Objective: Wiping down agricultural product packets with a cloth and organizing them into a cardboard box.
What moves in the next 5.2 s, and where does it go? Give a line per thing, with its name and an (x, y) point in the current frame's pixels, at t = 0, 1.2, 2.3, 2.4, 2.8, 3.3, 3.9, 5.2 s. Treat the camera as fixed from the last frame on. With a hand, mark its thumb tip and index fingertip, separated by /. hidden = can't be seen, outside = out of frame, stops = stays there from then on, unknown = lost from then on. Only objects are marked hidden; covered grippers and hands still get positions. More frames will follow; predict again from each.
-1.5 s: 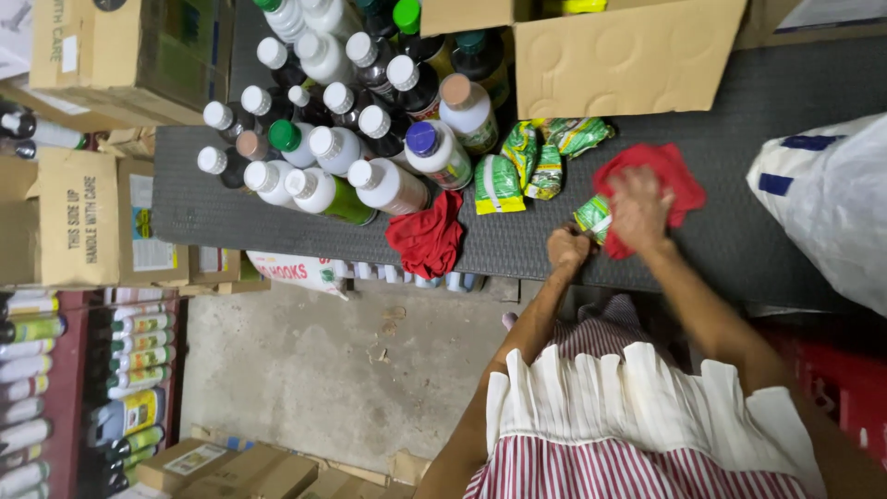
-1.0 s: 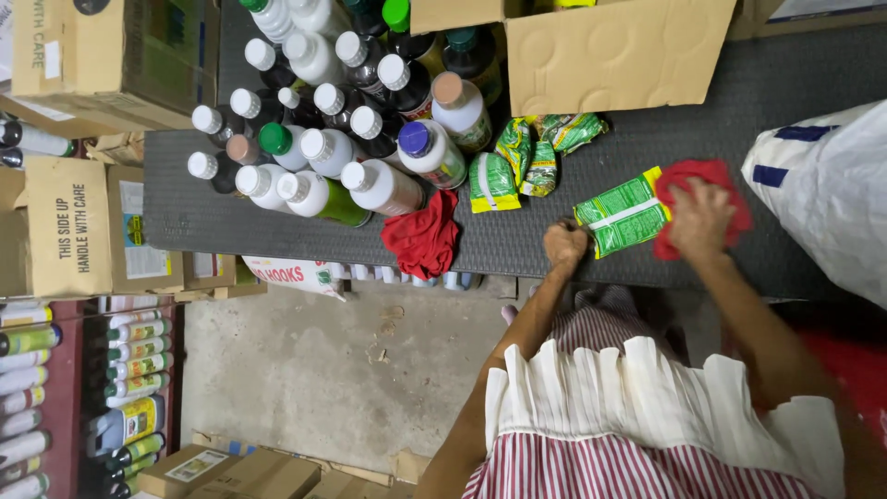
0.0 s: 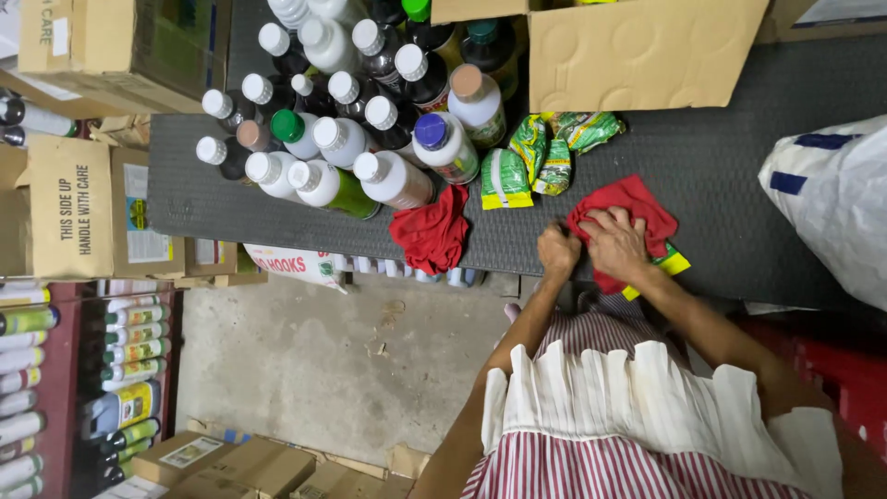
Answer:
red wiping cloth: (624, 226) (723, 188) (712, 184) stops
green and yellow packet: (640, 261) (627, 246) (618, 214) (620, 215) (645, 202) (629, 200) (628, 186) (634, 8)
left hand: (571, 235)/(562, 224) (584, 224)/(568, 224) (595, 212)/(581, 202) (602, 216)/(590, 208) (619, 206)/(612, 192) (599, 201)/(588, 189) (612, 177)/(605, 168) outside
right hand: (599, 240)/(586, 226) (696, 200)/(705, 175) (643, 197)/(664, 189) (643, 201)/(650, 191) (682, 201)/(688, 191) (661, 198)/(665, 191) (654, 179)/(658, 162) outside

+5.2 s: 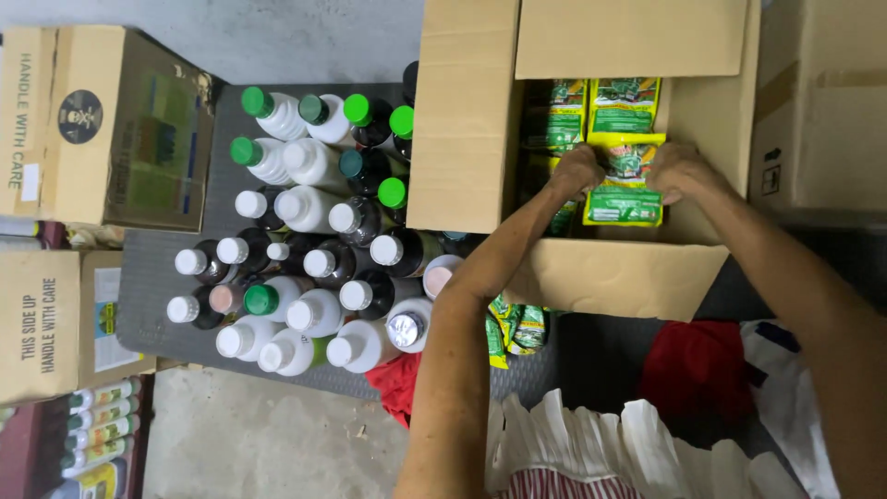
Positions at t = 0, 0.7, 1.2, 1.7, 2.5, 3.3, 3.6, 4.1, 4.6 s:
green and yellow packet: (570, 304) (570, 304) (543, 320) (549, 299) (601, 378) (585, 364) (583, 356) (573, 351) (575, 355)
left hand: (597, 170)/(590, 160) (578, 251)/(578, 207) (553, 410)/(547, 389) (543, 380)/(541, 376) (549, 452)/(545, 450) (533, 435)/(532, 431) (531, 433)/(529, 430) (545, 446)/(549, 454) (554, 466)/(548, 456)
right hand: (644, 177)/(649, 169) (624, 289)/(615, 259) (576, 391)/(574, 378) (617, 405)/(612, 393) (624, 414)/(629, 402) (603, 385)/(605, 378) (616, 377)/(618, 371) (621, 418)/(618, 411) (620, 433)/(624, 425)

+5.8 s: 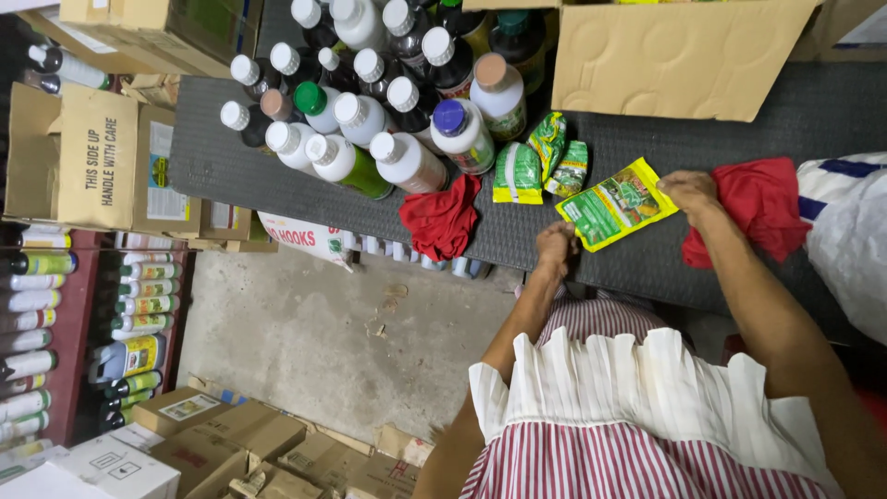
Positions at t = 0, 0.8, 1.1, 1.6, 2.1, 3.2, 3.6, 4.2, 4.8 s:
red wiping cloth: (751, 208) (738, 209) (676, 221) (662, 241) (630, 247) (666, 144) (697, 148) (720, 158) (734, 157)
green and yellow packet: (617, 204) (631, 203) (632, 202) (626, 206) (631, 202) (627, 200) (631, 198) (636, 204) (638, 202)
left hand: (573, 222)/(576, 225) (587, 229)/(585, 234) (584, 239)/(588, 241) (575, 241)/(577, 237) (572, 247)/(574, 240) (595, 227)/(585, 229) (588, 200)/(581, 196) (595, 188)/(593, 179) (599, 197)/(598, 199)
right hand: (660, 182)/(660, 182) (726, 210)/(733, 194) (650, 231)/(636, 210) (637, 273)/(619, 248) (596, 264)/(584, 242) (639, 162)/(622, 146) (686, 150)/(677, 138) (682, 184)/(671, 163) (702, 171)/(686, 160)

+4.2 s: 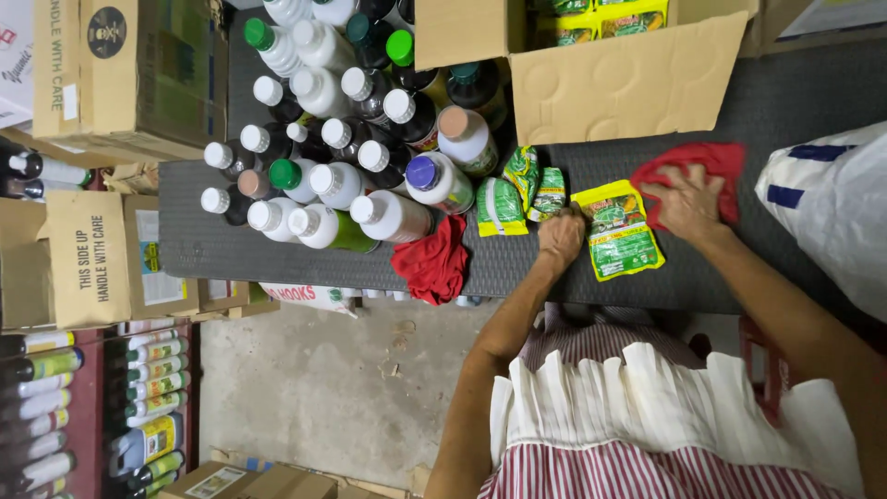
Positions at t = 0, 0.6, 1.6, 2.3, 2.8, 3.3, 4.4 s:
red wiping cloth: (690, 184) (704, 180) (634, 217) (679, 243) (715, 225) (688, 221) (706, 247)
green and yellow packet: (618, 229) (620, 225) (596, 246) (610, 243) (681, 193) (630, 212) (627, 220)
left hand: (576, 220)/(572, 211) (581, 227)/(580, 228) (596, 271)/(583, 266) (606, 202)/(597, 193) (655, 197)/(668, 190) (569, 245)/(565, 242) (598, 256)/(592, 255)
right hand: (659, 206)/(644, 188) (676, 191)/(657, 181) (599, 236)/(591, 215) (684, 232)/(692, 216) (740, 217)/(750, 196) (695, 215)/(703, 192) (669, 263)/(666, 254)

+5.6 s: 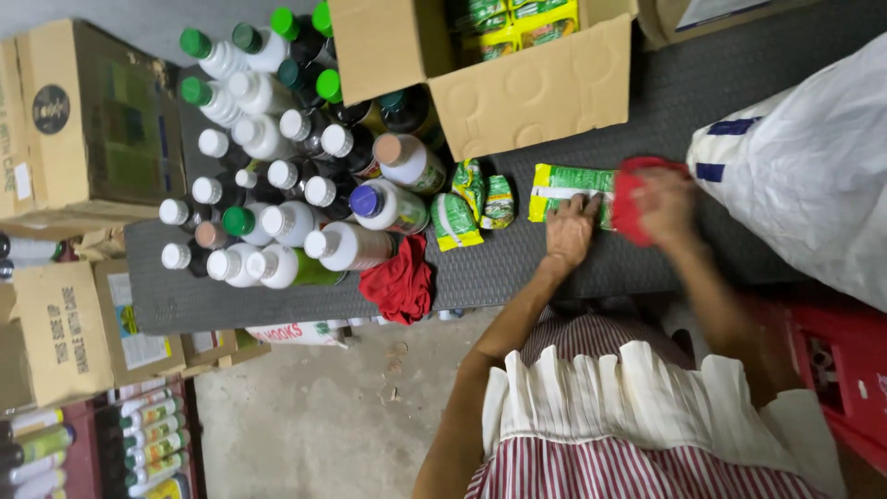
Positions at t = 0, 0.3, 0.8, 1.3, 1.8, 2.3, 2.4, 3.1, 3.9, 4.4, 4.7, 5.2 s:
red wiping cloth: (649, 198) (647, 232) (669, 197) (675, 226) (649, 215) (680, 199) (681, 198) (636, 194) (654, 158) (663, 210) (656, 193) (614, 193)
left hand: (584, 218)/(597, 195) (586, 212)/(596, 189) (582, 215)/(593, 190) (549, 211)/(533, 210) (553, 216)/(553, 216) (554, 225)/(556, 222) stops
right hand: (637, 189)/(638, 174) (625, 241)/(614, 218) (636, 193)/(631, 173) (637, 244)/(631, 211) (608, 235)/(601, 200) (646, 210)/(646, 178) (654, 212)/(645, 182) (667, 179)/(672, 155) (653, 181)/(649, 158) (650, 240)/(648, 219) (641, 227)/(630, 202) (609, 237)/(585, 210)

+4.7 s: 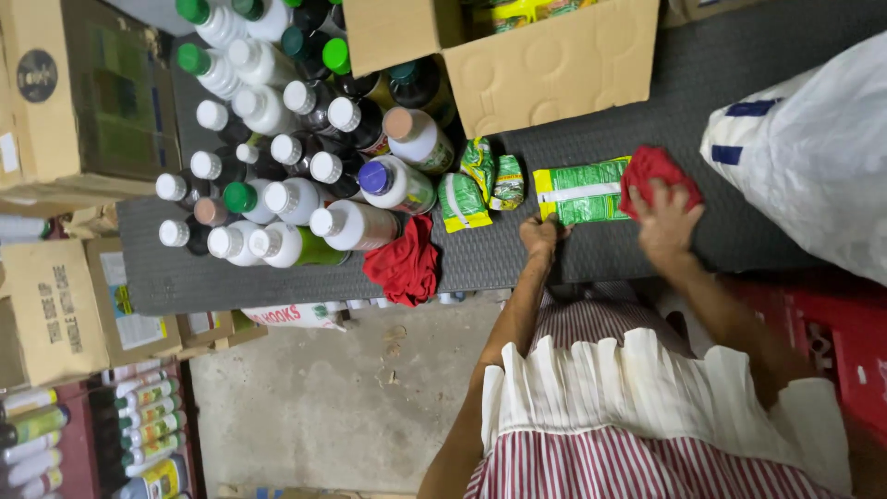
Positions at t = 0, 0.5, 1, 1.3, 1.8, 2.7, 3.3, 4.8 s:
red wiping cloth: (660, 184) (618, 183) (676, 170) stops
green and yellow packet: (583, 193) (577, 194) (596, 176) (610, 133) outside (573, 18) (558, 22) (558, 22)
green and yellow packet: (477, 164) (477, 164) (477, 164) (477, 164) (477, 164) (477, 164) (460, 173) (597, 206)
left hand: (555, 215)/(557, 214) (559, 212)/(562, 210) (595, 186)/(592, 182) (590, 148)/(563, 123) outside outside (445, 165)/(442, 157) (558, 229)/(544, 218)
right hand: (645, 215)/(635, 188) (612, 223)/(589, 195) (605, 220)/(613, 177) (626, 140)/(622, 123) outside outside (489, 168)/(490, 166) (645, 181)/(645, 169)

